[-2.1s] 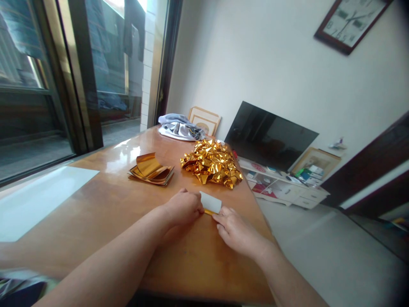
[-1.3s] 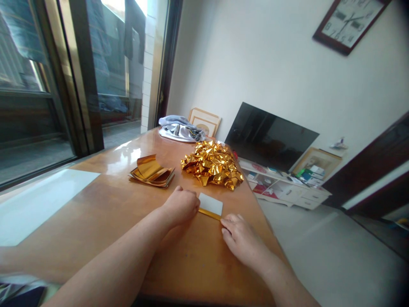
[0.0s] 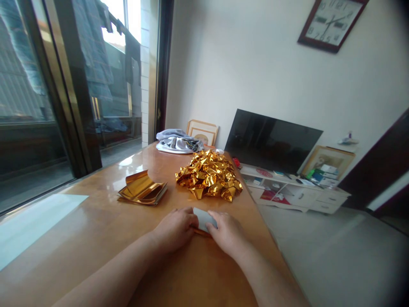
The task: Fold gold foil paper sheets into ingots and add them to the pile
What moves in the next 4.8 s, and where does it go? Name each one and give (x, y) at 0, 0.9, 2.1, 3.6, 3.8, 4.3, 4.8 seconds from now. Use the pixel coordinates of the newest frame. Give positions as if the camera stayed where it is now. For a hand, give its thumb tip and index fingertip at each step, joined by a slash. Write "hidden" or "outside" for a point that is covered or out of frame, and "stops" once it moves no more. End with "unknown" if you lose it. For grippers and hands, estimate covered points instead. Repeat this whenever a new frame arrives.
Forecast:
gold foil sheet with white back: (204, 221) (194, 247) (204, 236) (197, 235) (202, 226) stops
left hand: (190, 229)/(197, 232) (195, 218)/(194, 222) (193, 221)/(201, 221) (189, 223)/(195, 224) (195, 218)/(193, 227) (191, 228)/(196, 224) (192, 228)/(197, 224)
right hand: (209, 224)/(208, 212) (205, 227)/(203, 211) (216, 226)/(217, 222) (213, 239)/(215, 244) (212, 229)/(220, 238) (212, 227)/(217, 231) (206, 241)/(204, 235)

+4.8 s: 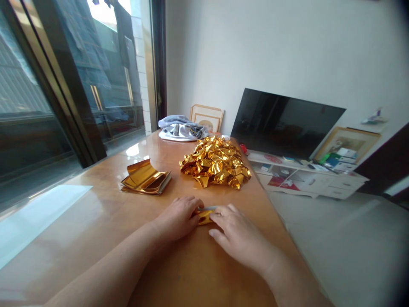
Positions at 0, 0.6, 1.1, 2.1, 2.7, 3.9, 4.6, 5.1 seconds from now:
left hand: (198, 217)/(203, 212) (194, 219)/(197, 216) (195, 220)/(196, 218) (195, 220)/(196, 217) (191, 220)/(195, 218) (196, 220)/(198, 225) (198, 222)/(202, 226) (199, 223)/(205, 223)
right hand: (212, 230)/(210, 224) (212, 243)/(209, 227) (211, 243)/(209, 223) (211, 243)/(210, 221) (212, 242)/(210, 222) (211, 241)/(210, 221) (213, 246)/(212, 220) (217, 244)/(214, 220)

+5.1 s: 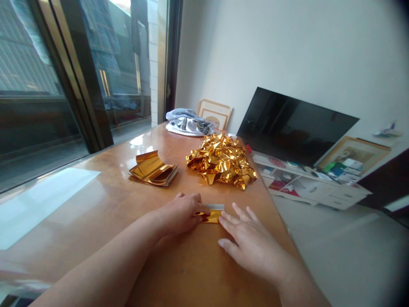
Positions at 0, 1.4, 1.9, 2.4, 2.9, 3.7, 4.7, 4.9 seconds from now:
gold foil sheet with white back: (212, 214) (209, 213) (211, 214) (213, 215) (206, 214) stops
left hand: (204, 219)/(210, 220) (203, 218)/(208, 220) (202, 218)/(205, 221) (202, 219)/(203, 221) (198, 218)/(202, 222) (191, 216)/(200, 219) (198, 220)/(201, 219) (197, 220)/(200, 217)
right hand: (222, 242)/(218, 218) (212, 235)/(203, 221) (224, 237)/(220, 224) (230, 221)/(227, 223) (213, 223)/(217, 221) (202, 224)/(205, 223) (200, 225)/(204, 220) (204, 226)/(212, 225)

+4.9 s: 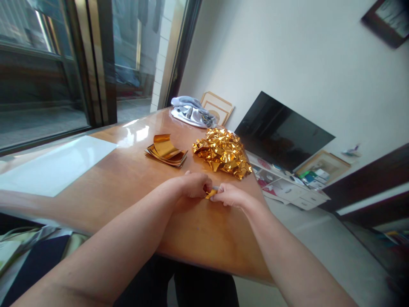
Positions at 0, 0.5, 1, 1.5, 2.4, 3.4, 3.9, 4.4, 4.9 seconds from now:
gold foil sheet with white back: (211, 194) (215, 193) (217, 193) (215, 193) (214, 195) (214, 194) (215, 179) (211, 190) (211, 191)
left hand: (205, 196)/(207, 195) (203, 195)/(207, 196) (203, 195)/(208, 195) (208, 191)/(209, 191) (206, 190)/(207, 190) (206, 191)/(206, 189) (212, 183)/(209, 178) (211, 190)/(208, 186) (200, 195)/(204, 198)
right hand: (211, 202)/(217, 201) (224, 203)/(230, 204) (229, 203)/(231, 202) (223, 192)/(225, 186) (224, 194)/(223, 197) (228, 191)/(229, 190) (217, 195)/(220, 188) (216, 197)/(215, 198) (215, 201)/(214, 202)

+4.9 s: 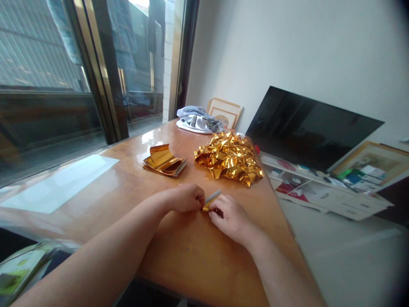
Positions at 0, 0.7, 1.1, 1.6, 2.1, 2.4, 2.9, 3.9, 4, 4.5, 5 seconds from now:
left hand: (196, 207)/(202, 210) (198, 207)/(200, 211) (202, 207)/(199, 211) (205, 205)/(199, 210) (205, 205)/(199, 209) (205, 205)/(202, 206) (204, 206)/(208, 207) (203, 207)/(208, 208) (203, 207)/(208, 208) (209, 209)/(208, 206) (202, 207)/(207, 205)
right hand: (214, 213)/(212, 215) (214, 208)/(217, 212) (214, 207)/(218, 212) (213, 206)/(218, 211) stops

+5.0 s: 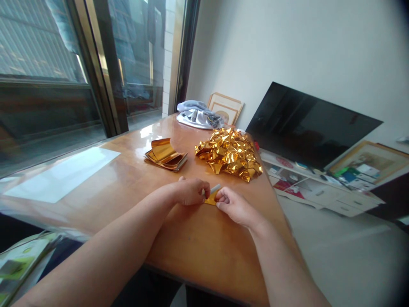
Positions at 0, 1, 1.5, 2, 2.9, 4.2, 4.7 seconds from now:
gold foil sheet with white back: (212, 196) (217, 196) (219, 200) (221, 196) stops
left hand: (202, 200)/(207, 198) (209, 199)/(204, 197) (210, 195)/(210, 192) (213, 201)/(218, 197) (222, 204)/(218, 203) (219, 195)/(214, 198) (218, 195)/(214, 196)
right hand: (218, 205)/(217, 202) (227, 193)/(226, 183) (226, 197)/(228, 196) (225, 193)/(231, 194) (226, 194)/(230, 194) (227, 202)/(228, 204) (227, 202)/(228, 205)

